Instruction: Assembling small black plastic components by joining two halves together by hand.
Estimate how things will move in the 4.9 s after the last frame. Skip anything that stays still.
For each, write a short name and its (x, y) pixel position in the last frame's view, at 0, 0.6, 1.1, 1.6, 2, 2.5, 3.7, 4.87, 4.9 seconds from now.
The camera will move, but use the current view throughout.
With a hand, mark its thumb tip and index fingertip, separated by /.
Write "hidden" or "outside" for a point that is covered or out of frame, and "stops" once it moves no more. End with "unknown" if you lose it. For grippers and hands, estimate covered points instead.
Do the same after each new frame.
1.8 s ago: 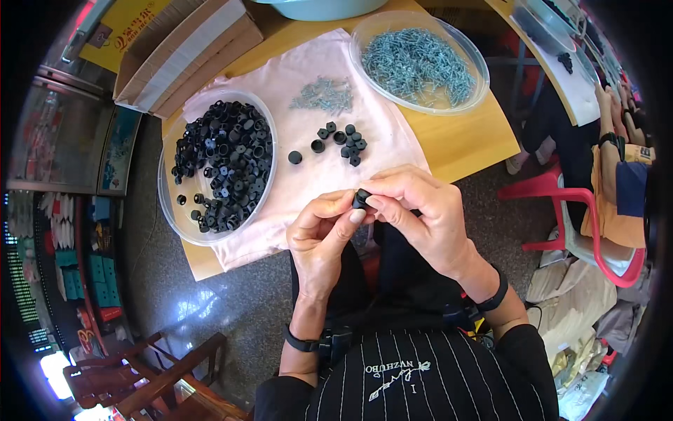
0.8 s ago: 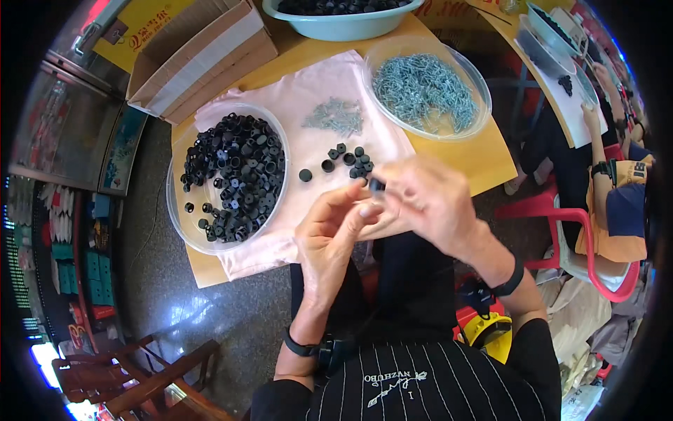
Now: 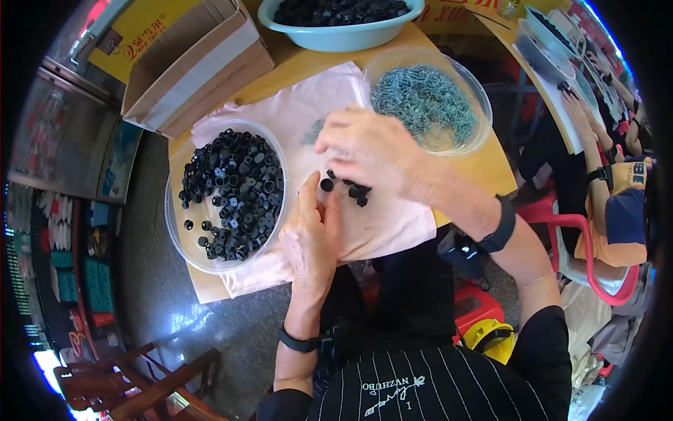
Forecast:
small black plastic insert: (331, 174) (339, 170) (385, 215) (385, 236) (394, 203) (393, 203) (395, 229) (398, 230) (398, 236)
round black plastic cap: (327, 185) (327, 185) (327, 185) (327, 185) (327, 185) (327, 185) (327, 185) (359, 226) (362, 229)
small metal spring: hidden hidden hidden hidden hidden hidden (389, 225) (388, 234) (387, 239)
left hand: (333, 196)/(316, 174) (329, 195)/(315, 177) (367, 230)/(364, 217) (372, 237)/(375, 230) (334, 144)/(332, 134) (326, 148)/(326, 145) (382, 237)/(387, 234) (360, 231)/(350, 210) (364, 237)/(353, 214)
right hand: (331, 161)/(330, 150) (350, 186)/(348, 176) (393, 225)/(393, 213) (395, 240)/(387, 226) (397, 214)/(397, 200) (397, 214)/(399, 200) (404, 231)/(391, 221) (403, 239)/(397, 221) (403, 246)/(398, 226)

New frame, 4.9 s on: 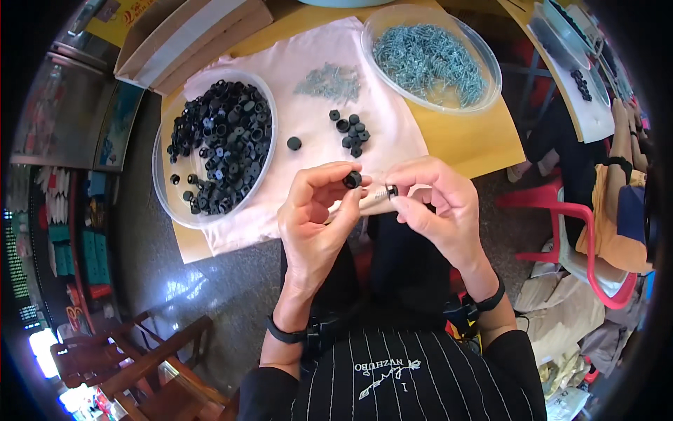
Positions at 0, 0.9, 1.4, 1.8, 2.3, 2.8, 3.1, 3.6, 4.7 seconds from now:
small black plastic insert: (392, 191) (391, 199) (388, 188) (391, 177) (390, 178) (365, 192) (366, 194) (369, 188) (362, 173)
round black plastic cap: (352, 180) (364, 204) (360, 195) (365, 188) (359, 194) (348, 197) (352, 196) (360, 191) (357, 176)
small metal spring: (381, 195) (378, 203) (374, 194) (380, 184) (379, 182) (354, 195) hidden hidden hidden
left hand: (355, 193)/(344, 166) (360, 218)/(354, 192) (358, 207)/(351, 181) (358, 200)/(355, 178) (353, 204)/(347, 181) (338, 212)/(330, 185) (341, 210)/(333, 185) (356, 207)/(345, 185) (350, 190)/(347, 177)
right hand: (398, 203)/(393, 181) (404, 208)/(394, 188) (401, 196)/(388, 177) (408, 180)/(388, 168) (406, 182)/(391, 165) (373, 206)/(376, 187) (375, 207)/(374, 187) (382, 203)/(379, 180) (371, 189)/(370, 166)

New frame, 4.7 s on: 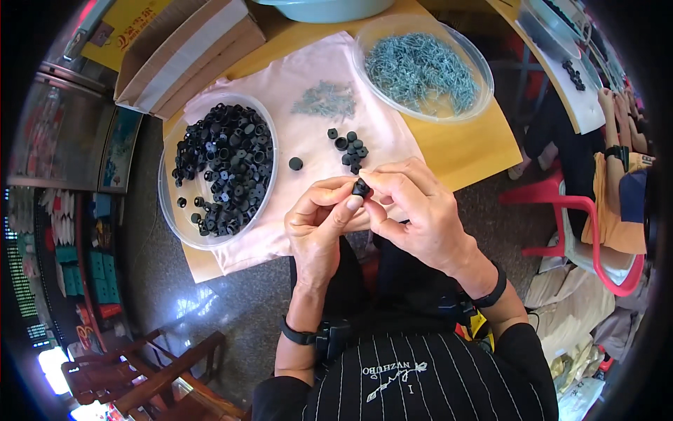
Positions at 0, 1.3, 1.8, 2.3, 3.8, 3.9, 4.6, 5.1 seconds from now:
small black plastic insert: (332, 134) (332, 134) (344, 117) hidden (375, 198) (378, 196) (390, 175) (378, 181)
small metal spring: hidden hidden hidden hidden (367, 195) (371, 196) (380, 177) (380, 184)
left hand: (353, 203)/(349, 191) (342, 187)/(345, 175) (340, 177)/(340, 166) (332, 114)/(329, 106) (359, 205)/(355, 193) (363, 208)/(361, 196) (349, 177)/(348, 163) (343, 147)/(337, 135)
right hand: (373, 201)/(370, 180) (329, 73)/(336, 64) (344, 129)/(353, 117) (395, 183)/(388, 166) (389, 203)/(379, 180) (391, 201)/(381, 181) (400, 184)/(390, 170) (384, 190)/(386, 178)

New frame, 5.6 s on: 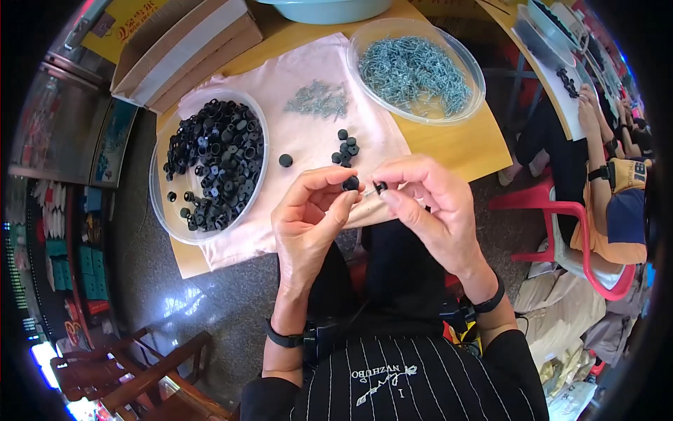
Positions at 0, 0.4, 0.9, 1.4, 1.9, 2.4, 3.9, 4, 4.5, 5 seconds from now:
small black plastic insert: (380, 187) (381, 205) (383, 241) (380, 269) (376, 251) (376, 253) (389, 244) (389, 245) (386, 250) (384, 237)
round black plastic cap: (351, 183) (357, 207) (359, 234) (345, 269) (356, 252) (363, 253) (378, 246) stops
small metal spring: (369, 191) (370, 209) (371, 243) (362, 263) (363, 247) hidden hidden hidden hidden hidden
left hand: (349, 198)/(344, 171) (354, 220)/(346, 192) (356, 241)/(350, 212) (334, 270)/(333, 243) (344, 260)/(342, 233) (354, 261)/(347, 233) (365, 254)/(361, 232) stops
right hand: (389, 194)/(380, 177) (390, 214)/(381, 193) (387, 248)/(381, 231) (391, 276)/(387, 257) (385, 262)/(381, 243) (383, 263)/(389, 247) (401, 253)/(392, 235) (402, 253)/(392, 236) (401, 256)/(389, 239) (397, 247)/(394, 234)

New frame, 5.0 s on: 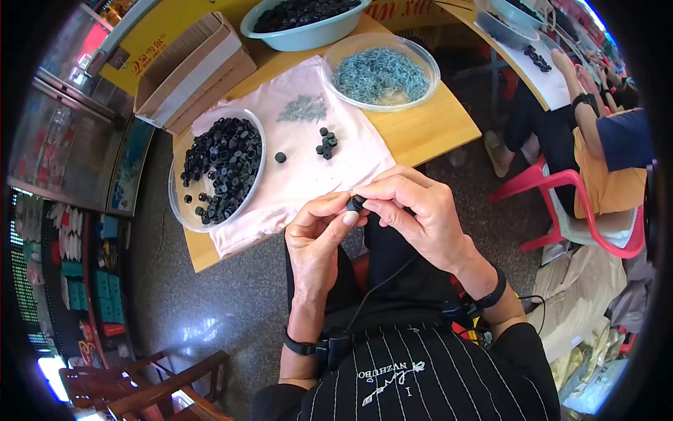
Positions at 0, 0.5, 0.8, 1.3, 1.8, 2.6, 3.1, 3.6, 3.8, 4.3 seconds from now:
small black plastic insert: (359, 200) (359, 199) (366, 199) (370, 167) (341, 52) hidden hidden hidden hidden hidden
round black plastic cap: (353, 204) (355, 203) (364, 203) (367, 173) (338, 55) hidden hidden hidden hidden hidden
small black plastic insert: hidden hidden hidden (332, 142) (332, 142) (332, 142) (332, 142) (334, 140) (330, 143) (312, 163)
left hand: (351, 219)/(344, 201) (353, 217)/(345, 200) (360, 216)/(353, 204) (346, 196)/(340, 174) (311, 182)/(310, 171) (320, 189)/(317, 181) (311, 181)/(311, 172) (320, 161)/(320, 153) (316, 163)/(317, 155) (312, 173)/(308, 160)
right hand: (371, 206)/(364, 193) (368, 214)/(361, 188) (373, 212)/(368, 190) (372, 186)/(372, 166) (340, 64)/(343, 52) (305, 144)/(302, 138) (346, 150)/(342, 136) (338, 151)/(338, 138) (339, 154)/(337, 140) (340, 126)/(332, 119)

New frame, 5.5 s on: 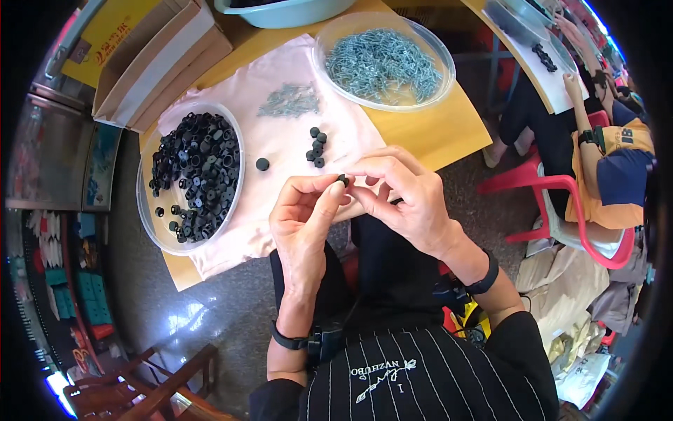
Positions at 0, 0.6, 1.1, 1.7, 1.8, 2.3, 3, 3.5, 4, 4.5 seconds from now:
small black plastic insert: (343, 181) (352, 179) (360, 176) (340, 187) (339, 186) (346, 185) (358, 164) (373, 195) (362, 256) (347, 263)
round black plastic cap: (263, 164) (263, 164) (263, 164) (263, 164) (263, 164) (263, 164) (299, 187) (334, 209) (334, 256) (318, 251)
small metal spring: hidden hidden hidden (330, 191) (330, 190) (338, 183) (349, 173) (360, 200) (348, 248) (332, 250)
left hand: (336, 188)/(332, 180) (342, 164)/(342, 150) (324, 185)/(322, 175) (321, 201)/(317, 192) (321, 201)/(315, 192) (335, 200)/(332, 186) (271, 181)/(265, 154) (329, 221)/(322, 191) (322, 262)/(317, 232) (305, 258)/(309, 230)
right hand: (359, 189)/(353, 173) (373, 189)/(367, 175) (372, 180)/(353, 172) (362, 182)/(338, 178) (358, 185)/(337, 180) (356, 188)/(341, 179) (369, 170)/(357, 161) (384, 201)/(367, 182) (375, 258)/(363, 235) (358, 268)/(349, 245)

